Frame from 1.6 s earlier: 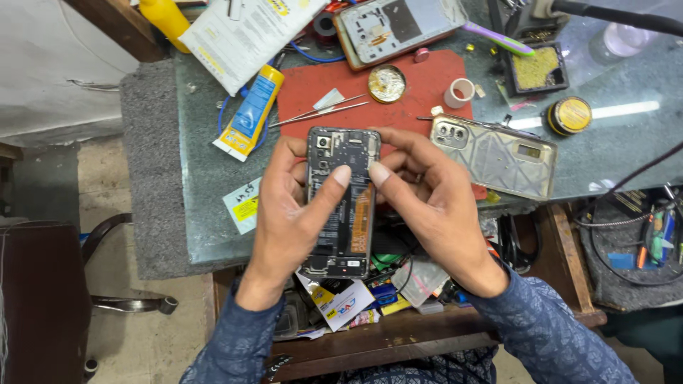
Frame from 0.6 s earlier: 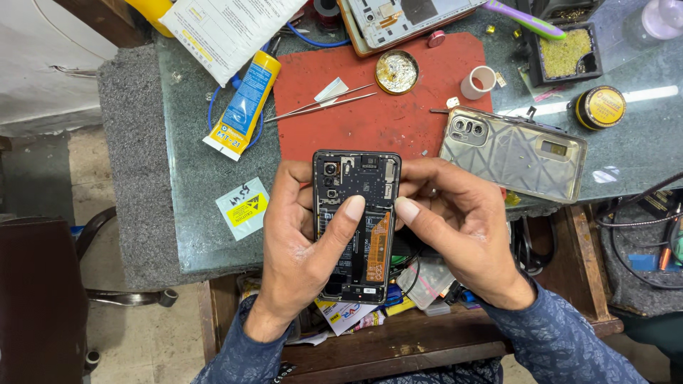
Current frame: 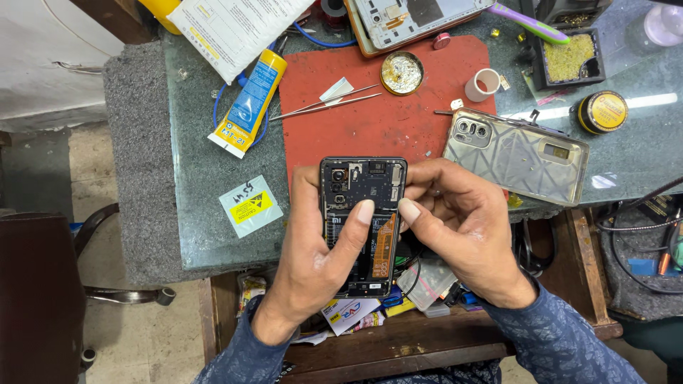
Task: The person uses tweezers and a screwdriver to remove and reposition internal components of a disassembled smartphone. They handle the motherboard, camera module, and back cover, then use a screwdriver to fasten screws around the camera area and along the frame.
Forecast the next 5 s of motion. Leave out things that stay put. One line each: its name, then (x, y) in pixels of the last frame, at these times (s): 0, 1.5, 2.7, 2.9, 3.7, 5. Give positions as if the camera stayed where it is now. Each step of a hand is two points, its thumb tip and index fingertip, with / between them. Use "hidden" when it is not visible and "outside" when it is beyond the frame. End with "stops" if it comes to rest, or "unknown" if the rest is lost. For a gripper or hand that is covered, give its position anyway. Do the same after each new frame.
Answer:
opened black smartphone: (360, 227) (374, 243) (388, 243) (386, 240) (370, 229) (351, 174)
black motherboard cover plate: (365, 182) (378, 191) (397, 198) (395, 196) (371, 176) (388, 163)
left hand: (368, 207)/(347, 182) (372, 229)/(361, 179) (360, 200)/(367, 219) (356, 200)/(366, 218) (363, 201)/(364, 186) (359, 167)/(357, 137)
right hand: (406, 208)/(399, 179) (413, 195)/(403, 177) (418, 209)/(412, 173) (414, 210)/(413, 176) (418, 181)/(415, 131) (454, 377)/(442, 337)

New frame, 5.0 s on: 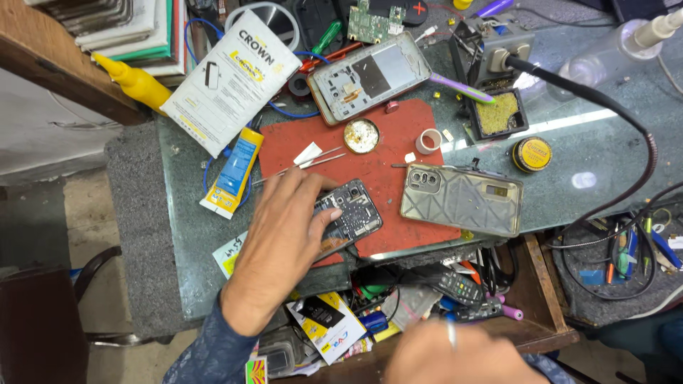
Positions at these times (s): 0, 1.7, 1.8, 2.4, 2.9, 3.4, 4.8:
opened black smartphone: (326, 224) (318, 230) (318, 230) (318, 230) (318, 230) (330, 225) (305, 232)
precision screwdriver with pink cap: (392, 107) (424, 96) (443, 98) (529, 259) (480, 285) (552, 237) (456, 233)
silver phone chassis in a case: (369, 79) (370, 28) (375, 41) (374, 90) stops
translucent patterned phone case: (461, 199) (461, 199) (461, 199) (461, 199) (461, 199) (461, 199) (425, 196)
black motherboard cover plate: (356, 211) (353, 216) (353, 216) (353, 216) (353, 216) (353, 216) (335, 221)
left hand: (335, 211)/(331, 185) (348, 70)/(331, 11) (358, 80)/(349, 7) (404, 117)/(401, 21) (432, 309)/(433, 269) (361, 258)/(334, 175) (335, 264)/(297, 174)
right hand: outside/(406, 364) (406, 93)/(425, 83) (425, 92)/(448, 94) (573, 251)/(605, 239) (465, 287)/(481, 260) (515, 221)/(523, 225) (440, 241)/(456, 229)

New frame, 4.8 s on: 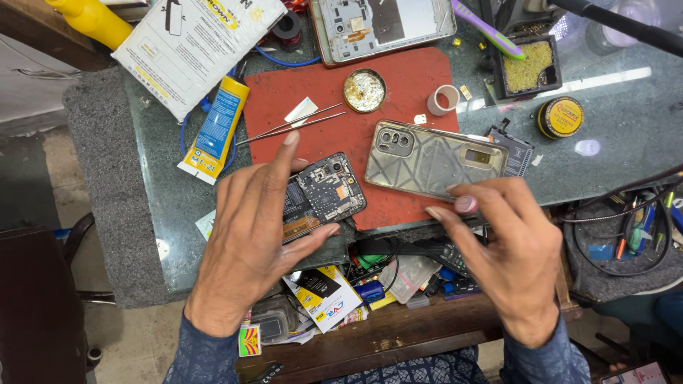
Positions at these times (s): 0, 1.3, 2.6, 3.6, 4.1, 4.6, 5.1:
opened black smartphone: (299, 201) (305, 200) (312, 196) (303, 199) (308, 196) (310, 197) (317, 198)
precision screwdriver with pink cap: (465, 205) (376, 247) (385, 269) (374, 242) (394, 280) (391, 263) (390, 260)
translucent patterned phone case: (435, 163) (445, 143) stops
black motherboard cover plate: (332, 189) (340, 186) (347, 183) (346, 186) (349, 182) stops
left hand: (331, 234)/(289, 134) (350, 226)/(318, 130) (361, 221)/(321, 130) (364, 225)/(336, 137) (366, 220)/(321, 132) (371, 227)/(325, 133) (351, 248)/(341, 193)
right hand: (446, 213)/(465, 200) (371, 241)/(357, 198) (388, 239)/(373, 203) (375, 242)/(366, 179) (395, 257)/(376, 204) (393, 250)/(375, 200) (394, 250)/(375, 196)

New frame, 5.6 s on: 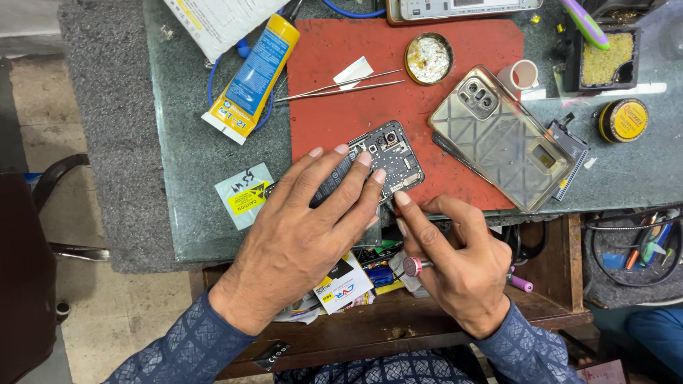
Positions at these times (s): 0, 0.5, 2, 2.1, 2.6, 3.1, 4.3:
opened black smartphone: (354, 173) (355, 175) (367, 184) (367, 184) (367, 183) (370, 182) (347, 181)
precision screwdriver with pink cap: (422, 265) (418, 266) (431, 190) (431, 189) (425, 199) (457, 179) (466, 211)
left hand: (359, 222)/(377, 175) (358, 241)/(384, 184) (367, 219)/(388, 199) (367, 223)/(387, 200) (367, 226)/(388, 202) (366, 228)/(386, 195) (325, 249)/(374, 202)
right hand: (409, 234)/(403, 198) (399, 231)/(396, 199) (426, 187)/(398, 142) (424, 186)/(396, 141) (423, 193)/(395, 148) (439, 159)/(422, 123) (437, 212)/(453, 199)

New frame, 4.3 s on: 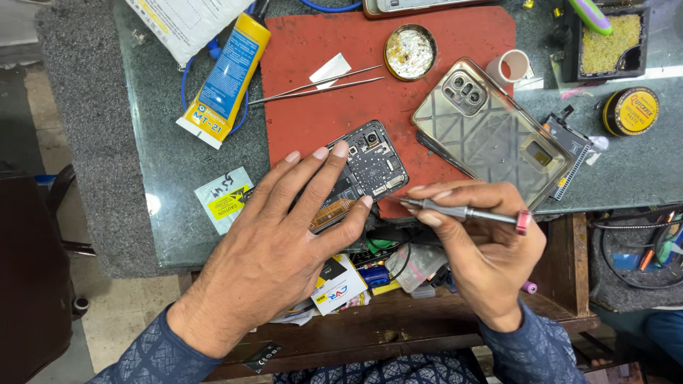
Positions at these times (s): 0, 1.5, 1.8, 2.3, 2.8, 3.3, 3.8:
precision screwdriver with pink cap: (461, 211) (620, 179) (570, 168) (522, 189) (478, 193) stops
left hand: (316, 250)/(363, 203) (328, 243)/(363, 202) (334, 246)/(366, 202) (337, 238)/(370, 203) (346, 235)/(371, 204) stops
right hand: (431, 212)/(446, 199) (578, 164)/outside (535, 161)/(627, 157) (493, 189)/(580, 171) (452, 192)/(529, 178) (451, 190)/(524, 180) (448, 191)/(521, 183)

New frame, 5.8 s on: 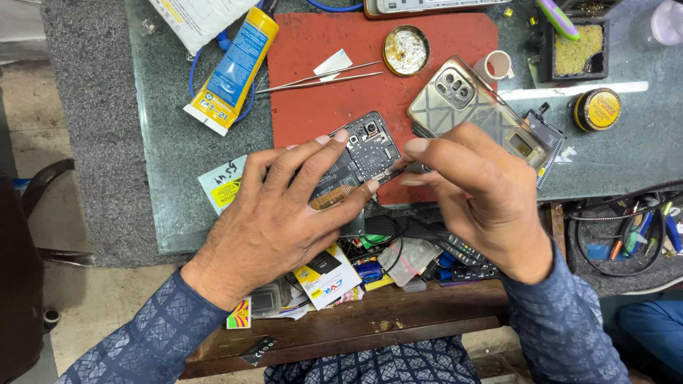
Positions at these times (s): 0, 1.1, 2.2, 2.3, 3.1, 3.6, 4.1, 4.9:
precision screwdriver with pink cap: (416, 164) (567, 179) (441, 165) (438, 165) (437, 167) (424, 183) (387, 179) (380, 183)
left hand: (339, 230)/(366, 192) (323, 226)/(354, 184) (341, 214)/(359, 176) (342, 216)/(358, 177) (344, 215)/(360, 175) stops
right hand: (433, 158)/(418, 136) (529, 172)/(615, 165) (411, 174)/(481, 120) (408, 174)/(479, 120) (408, 175)/(473, 127) (397, 180)/(444, 146) (396, 193)/(379, 157) (390, 194)/(378, 165)

